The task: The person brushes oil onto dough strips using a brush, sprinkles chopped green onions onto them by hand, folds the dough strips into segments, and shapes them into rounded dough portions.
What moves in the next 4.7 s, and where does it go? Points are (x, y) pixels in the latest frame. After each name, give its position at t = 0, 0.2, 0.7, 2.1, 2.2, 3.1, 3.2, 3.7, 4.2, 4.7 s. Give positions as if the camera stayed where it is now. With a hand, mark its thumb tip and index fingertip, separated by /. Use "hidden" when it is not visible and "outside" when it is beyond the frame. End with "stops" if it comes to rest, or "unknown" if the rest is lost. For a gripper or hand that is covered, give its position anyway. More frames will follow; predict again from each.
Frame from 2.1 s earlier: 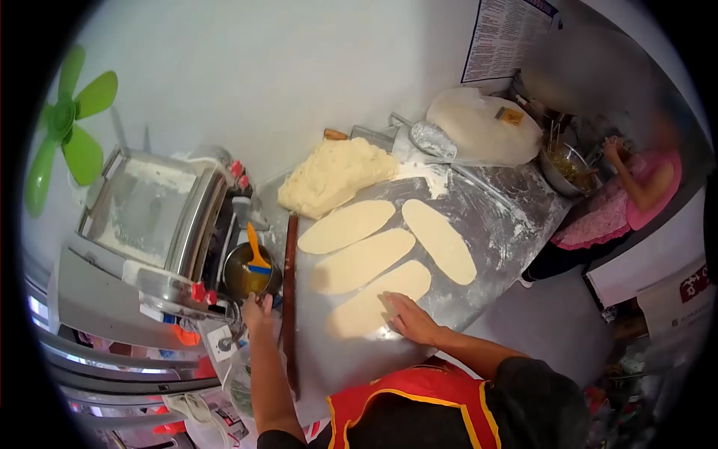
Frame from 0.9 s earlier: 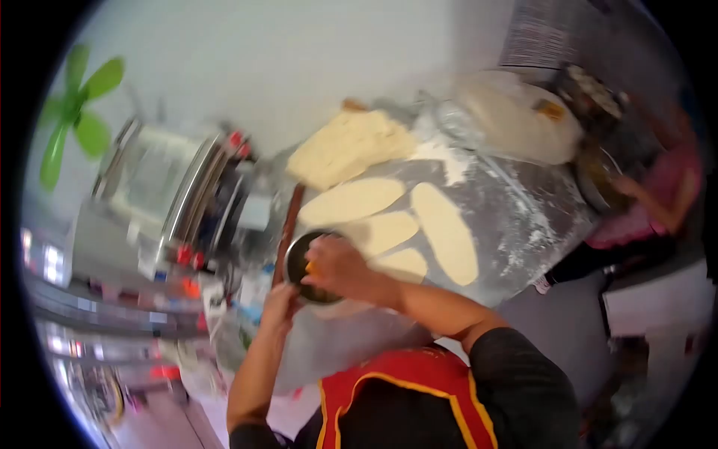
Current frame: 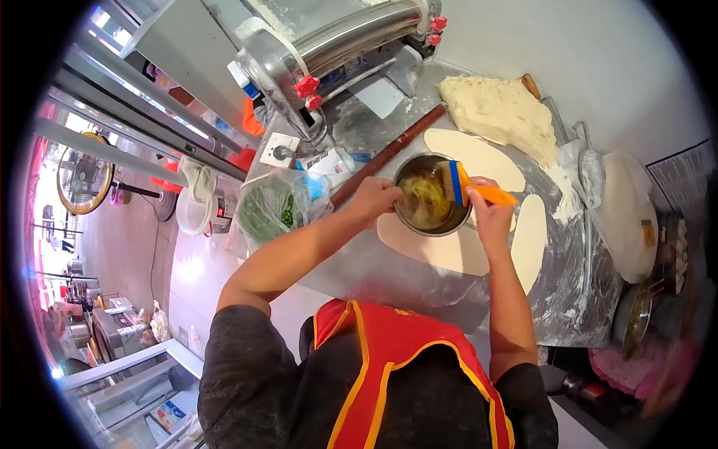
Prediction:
steel oil pot: (432, 195) (418, 181) (370, 181) (380, 204) (385, 201) (363, 208) (352, 209) (324, 207) (330, 214) (341, 217)
orange and blue pastry brush: (471, 189) (482, 175) (507, 177) (530, 287) (527, 301) (530, 220) (500, 197) (483, 202) (439, 130) (539, 187)
left hand: (400, 193)/(395, 202) (387, 184)/(385, 191) (335, 199)/(328, 207) (343, 224)/(338, 230) (348, 222)/(343, 228) (329, 231)/(325, 237) (319, 230)/(316, 237) (294, 229)/(289, 234) (301, 238)/(299, 241) (310, 240)/(310, 242)
right hand: (470, 192)/(473, 182) (497, 176)/(495, 170) (512, 172)/(513, 172) (531, 293)/(528, 286) (532, 309)/(529, 304) (531, 227)/(532, 218) (502, 204)/(502, 194) (486, 196)/(487, 195) (444, 135)/(443, 132) (543, 177)/(544, 178)

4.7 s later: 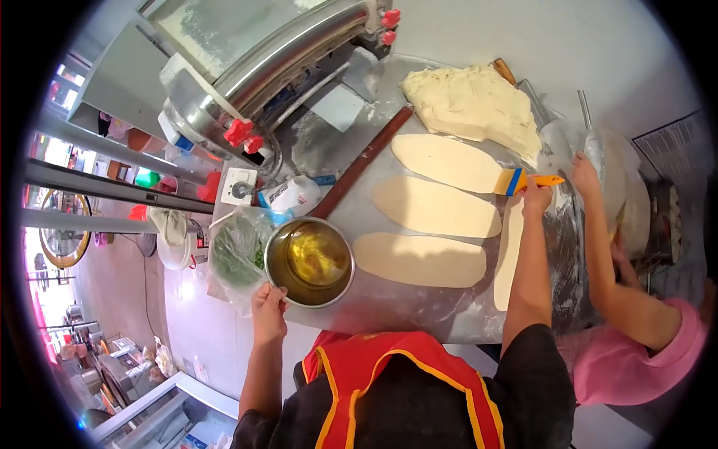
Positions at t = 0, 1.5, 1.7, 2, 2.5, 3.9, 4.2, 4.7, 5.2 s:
steel oil pot: (310, 262) (297, 262) (302, 250) (317, 233) (336, 218) (325, 131) stops
orange and blue pastry brush: (524, 182) (489, 270) (479, 265) (478, 251) (514, 296) (343, 126) stops
left hand: (283, 288)/(283, 290) (270, 283)/(266, 290) (272, 271)/(267, 280) (282, 256)/(278, 263) (302, 244)/(297, 249) (304, 249)/(306, 244) (316, 286)/(313, 279) (333, 255)/(328, 242) (345, 245)/(337, 225)
right hand: (527, 172)/(528, 172) (491, 269)/(492, 268) (470, 272)/(472, 266) (481, 258)/(479, 250) (517, 306)/(519, 296) (311, 193)/(307, 190) (302, 198)/(303, 191) (345, 181)/(344, 175) (500, 179)/(498, 177)

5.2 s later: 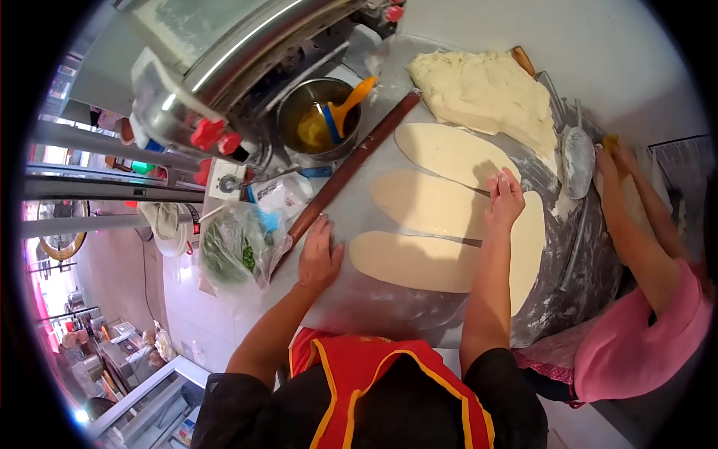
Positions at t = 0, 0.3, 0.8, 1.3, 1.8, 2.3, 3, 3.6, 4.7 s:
right hand: (513, 180)/(510, 177) (498, 167)/(497, 162) (496, 175)/(495, 169) (484, 217)/(482, 209) (371, 195)/(368, 187) (295, 193)/(294, 189) (483, 276)/(484, 269) (485, 266)/(485, 260) (558, 240)/(557, 232)

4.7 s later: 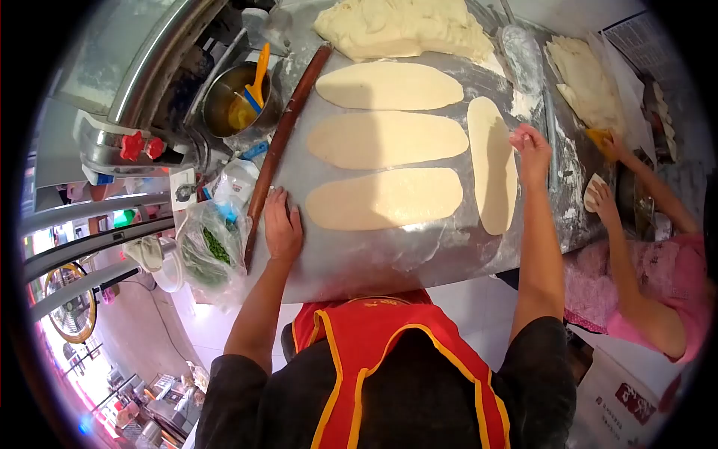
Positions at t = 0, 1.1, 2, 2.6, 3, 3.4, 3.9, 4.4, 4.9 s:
handful of chopped green onions: hidden hidden hidden (341, 127) (358, 81) (352, 138) (348, 196) (424, 152) (492, 148)
left hand: (293, 209)/(285, 192) (295, 213)/(281, 197) (270, 286)/(259, 275) (288, 230)/(274, 216) (292, 221)/(276, 206) (291, 221)/(277, 206) (294, 223)/(279, 208) stops
right hand: (524, 135)/(519, 128) (256, 169)/(248, 165) (197, 264)/(198, 257) (323, 113)/(331, 121) (358, 83)/(364, 77) (349, 139)/(353, 130) (342, 198)/(346, 193) (416, 143)/(409, 150) (510, 122)/(501, 122)

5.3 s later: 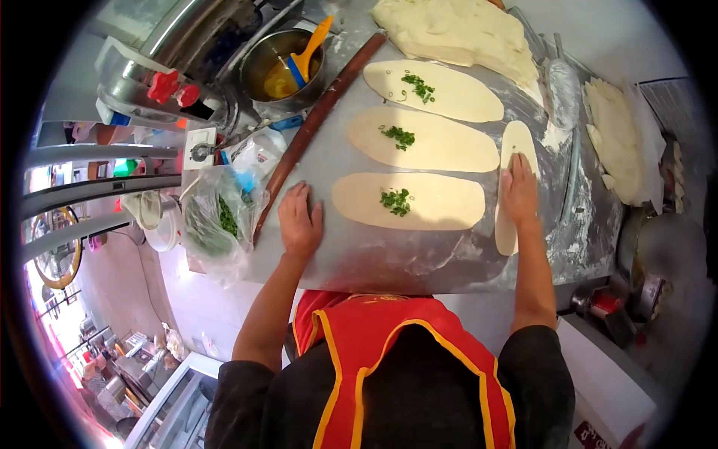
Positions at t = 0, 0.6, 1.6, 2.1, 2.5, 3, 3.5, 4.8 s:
flat oval dough strip: (408, 201) (408, 201) (408, 201) (408, 201) (408, 201) (408, 201) (408, 201) (424, 205)
left hand: (317, 205)/(308, 187) (317, 205)/(308, 187) (316, 203)/(306, 186) (318, 204)/(308, 185) (317, 203)/(307, 187) (318, 206)/(307, 188) (317, 209)/(307, 191) (391, 201)/(380, 197)
right hand: (507, 173)/(518, 155) (434, 178)/(441, 146) (407, 107)/(418, 81) (431, 108)/(449, 90) (416, 147)/(432, 118) (396, 166)/(410, 136) (359, 228)/(373, 198) (406, 239)/(419, 215)

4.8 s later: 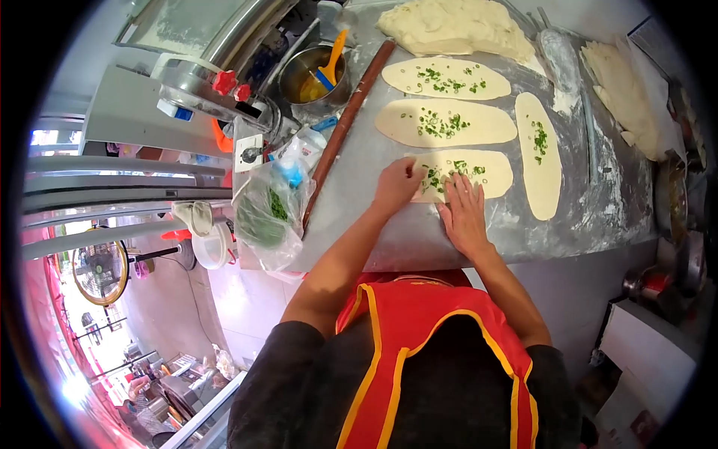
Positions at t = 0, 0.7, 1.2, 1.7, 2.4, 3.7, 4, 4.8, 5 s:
flat oval dough strip: (454, 176) (455, 176) (454, 175) (465, 174) (474, 174) (457, 180) stops
flat oval dough strip: (447, 122) (447, 122) (447, 122) (447, 122) (447, 122) (460, 122) (461, 124) stops
left hand: (422, 172)/(413, 172) (400, 182)/(398, 170) (420, 175)/(411, 182) (441, 176)/(439, 162) (460, 180)/(468, 169) (429, 114)/(427, 108) (419, 123)/(419, 106) (450, 118)/(446, 107) (459, 121)/(455, 107)
right hand: (441, 206)/(449, 182) (428, 195)/(429, 176) (431, 185)/(428, 171) (457, 169)/(459, 166) (504, 172)/(510, 169) (442, 141)/(443, 116) (435, 140)/(438, 112) (465, 116)/(463, 109) (473, 118)/(475, 106)

